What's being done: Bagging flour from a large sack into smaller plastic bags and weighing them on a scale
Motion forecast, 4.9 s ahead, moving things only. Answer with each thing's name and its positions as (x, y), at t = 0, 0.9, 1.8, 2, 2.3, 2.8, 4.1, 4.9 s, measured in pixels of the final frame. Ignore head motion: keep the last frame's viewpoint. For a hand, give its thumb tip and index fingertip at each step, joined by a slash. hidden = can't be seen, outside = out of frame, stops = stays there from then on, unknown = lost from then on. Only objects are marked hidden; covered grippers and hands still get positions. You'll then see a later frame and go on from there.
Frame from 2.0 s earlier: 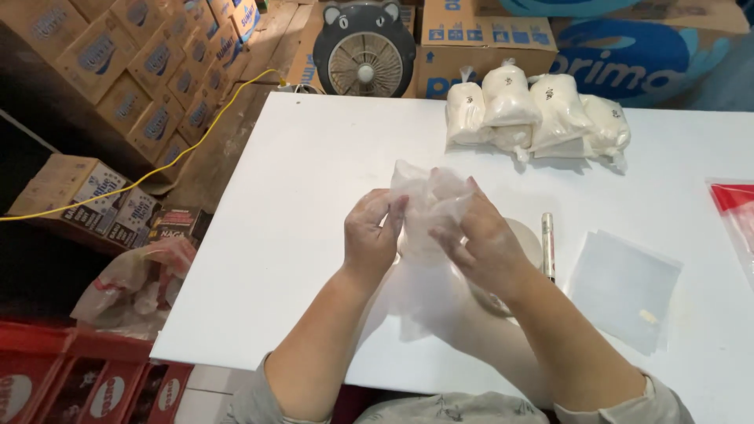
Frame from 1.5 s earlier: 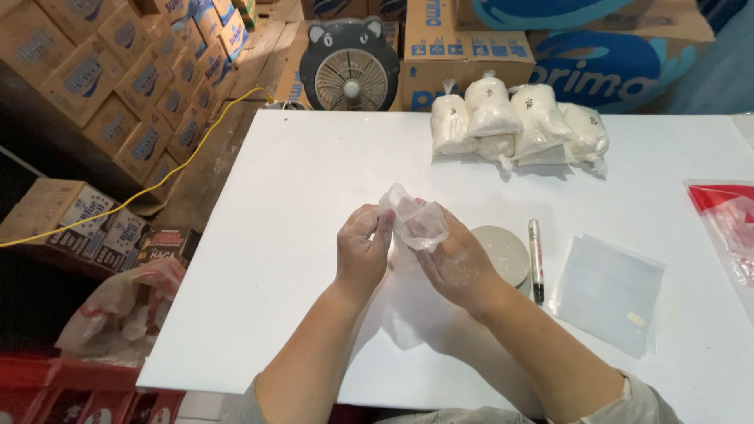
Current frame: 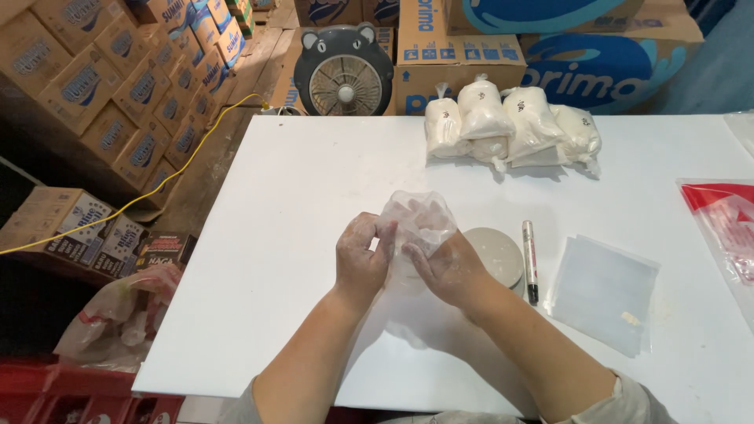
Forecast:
clear plastic bag of flour: (410, 247) (377, 261) (411, 244) (410, 250) (416, 257) (417, 259) (430, 261) (412, 258)
left hand: (396, 219)/(384, 245) (340, 207)/(368, 202) (394, 242)/(407, 207) (419, 241)/(411, 231) (417, 238)/(419, 245) (428, 246)/(421, 238) (380, 210)/(415, 215) (365, 207)/(401, 207)
right hand: (400, 246)/(406, 224) (388, 264)/(368, 236) (438, 208)/(415, 219) (430, 206)/(398, 219) (434, 222)/(414, 220) (437, 232)/(420, 235) (466, 296)/(451, 249) (457, 279)/(445, 246)

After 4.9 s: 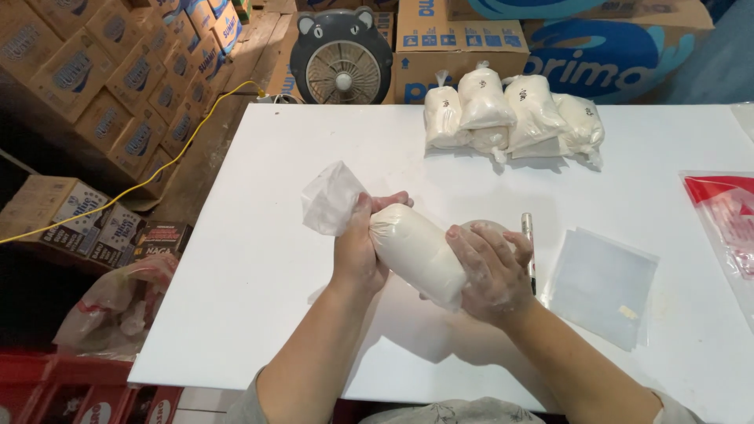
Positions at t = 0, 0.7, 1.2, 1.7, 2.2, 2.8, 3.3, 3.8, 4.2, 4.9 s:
clear plastic bag of flour: (410, 250) (416, 251) (416, 253) (410, 267) (437, 267) (433, 278) (432, 271) (430, 282) (442, 273) (441, 268)
left hand: (363, 197)/(399, 197) (363, 198)/(398, 219) (361, 198)/(390, 217) (411, 230)/(417, 256) (468, 276)/(458, 262) (452, 264)/(455, 260) (451, 252)/(447, 254) (444, 239)/(449, 235) (448, 253)/(451, 242) (459, 246)/(446, 244)
right hand: (454, 271)/(443, 237) (478, 242)/(423, 293) (431, 293)/(448, 239) (439, 281)/(451, 232) (463, 256)/(445, 259) (441, 249)/(429, 228) (452, 240)/(447, 237) (452, 257)/(450, 266) (452, 249)/(451, 248) (451, 245)/(449, 236)

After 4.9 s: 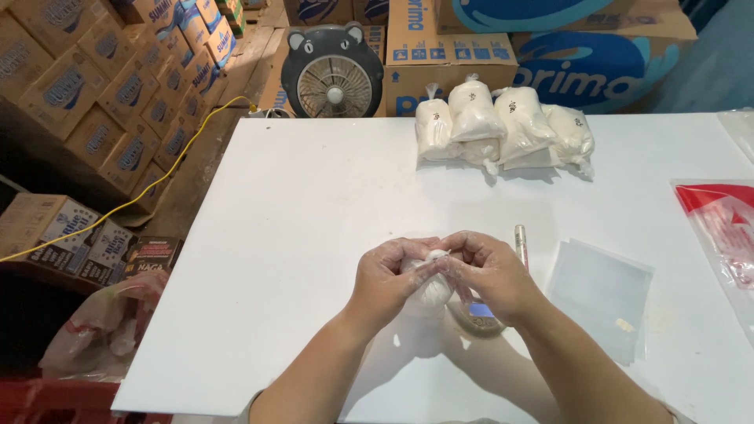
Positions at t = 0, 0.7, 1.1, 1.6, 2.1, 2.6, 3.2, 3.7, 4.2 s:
clear plastic bag of flour: (429, 286) (420, 292) (420, 291) (421, 300) (420, 296) (421, 298) (423, 295) (422, 288) (423, 286)
left hand: (446, 265)/(433, 262) (429, 253)/(423, 256) (429, 262)/(434, 256) (434, 268)/(435, 251) (425, 270)/(427, 256) (430, 266)/(431, 258) (429, 274)/(428, 265) (430, 265)/(415, 214) (424, 266)/(389, 200)
right hand: (440, 262)/(438, 253) (435, 287)/(432, 281) (436, 286)/(433, 282) (432, 293)/(432, 295) (434, 288)/(431, 286) (437, 286)/(434, 285) (441, 275)/(438, 262) (439, 269)/(440, 259) (432, 263)/(432, 254)

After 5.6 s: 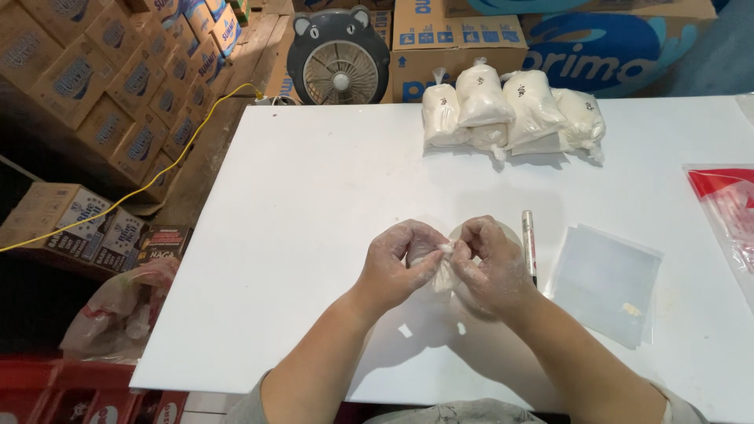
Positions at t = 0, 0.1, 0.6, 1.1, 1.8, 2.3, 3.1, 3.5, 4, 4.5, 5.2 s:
clear plastic bag of flour: (437, 277) (440, 275) (452, 272) (457, 269) (461, 266) (455, 266) (458, 257) (456, 259) (463, 233) (435, 239) (512, 240)
left hand: (442, 255)/(444, 244) (442, 252)/(445, 242) (444, 259)/(453, 250) (457, 271)/(455, 264) (459, 263)/(455, 259) (455, 262)/(452, 251) (469, 288)/(455, 224) (455, 282)/(467, 260) (452, 248)/(446, 231) (407, 217)/(408, 218) (465, 202)/(463, 201)
right hand: (459, 245)/(464, 242) (462, 244)/(464, 241) (462, 258)/(453, 262) (467, 257)/(477, 270) (456, 243)/(464, 270) (473, 238)/(480, 267) (495, 208)/(490, 239) (491, 239)/(482, 198) (480, 211)/(488, 198) (464, 228)/(464, 213) (538, 207)/(538, 208)

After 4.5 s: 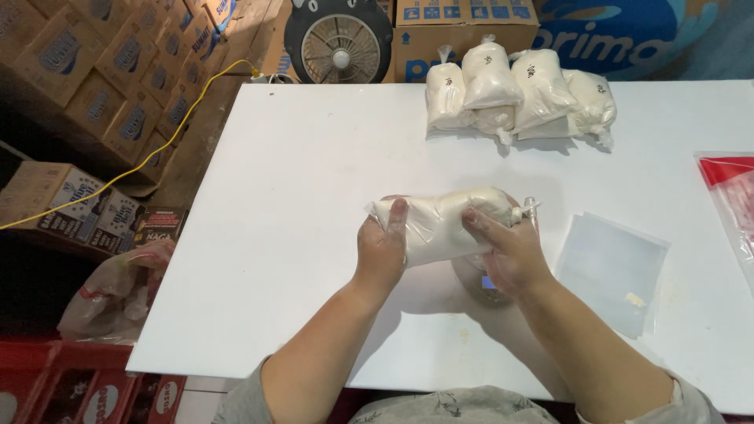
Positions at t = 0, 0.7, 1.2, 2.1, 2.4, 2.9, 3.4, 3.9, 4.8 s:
clear plastic bag of flour: (441, 226) (522, 228) (511, 227) (510, 220) (510, 220) (510, 220) (510, 220) (493, 214) (494, 216)
marker pen with black cap: (533, 214) (533, 214) (533, 214) (576, 214) (641, 192) (598, 223) (563, 185) (555, 196) (558, 202)
left hand: (410, 202)/(411, 203) (471, 187)/(468, 186) (443, 182)/(430, 166) (445, 187)/(434, 172) (495, 235)/(486, 200) (538, 266)/(522, 274) (502, 231)/(487, 238) (497, 234)/(487, 239) (497, 237)/(487, 237)
right hand: (468, 214)/(468, 199) (546, 193)/(545, 194) (593, 199)/(575, 204) (572, 233)/(576, 234) (583, 217)/(582, 212) (542, 258)/(536, 251) (519, 199)/(516, 205) (514, 207)/(511, 215) (520, 207)/(519, 214)

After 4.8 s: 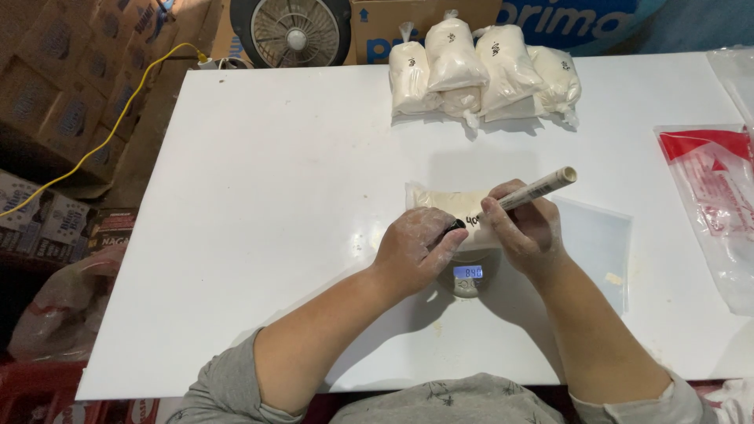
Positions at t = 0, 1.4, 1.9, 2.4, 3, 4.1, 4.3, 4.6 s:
clear plastic bag of flour: (459, 212) (467, 209) (474, 222) (482, 220) (600, 39) (554, 58) stops
marker pen with black cap: (524, 196) (546, 236) (559, 224) (547, 235) stops
empty clear plastic bag: (593, 250) (593, 250) (593, 250) (593, 250) (593, 250) (601, 254) (602, 258) (618, 239)
left hand: (464, 233)/(455, 232) (480, 252)/(470, 241) (468, 261)/(454, 188) (446, 252)/(468, 184) (559, 23)/outside (556, 297)/(567, 277) (566, 290)/(571, 268) (566, 276)/(581, 256)
right hand: (487, 199)/(486, 206) (507, 216)/(489, 240) (537, 200)/(552, 217) (557, 224)/(527, 202) (623, 73)/(625, 54) (596, 255)/(602, 233) (596, 252)/(597, 248) (651, 202)/(653, 202)

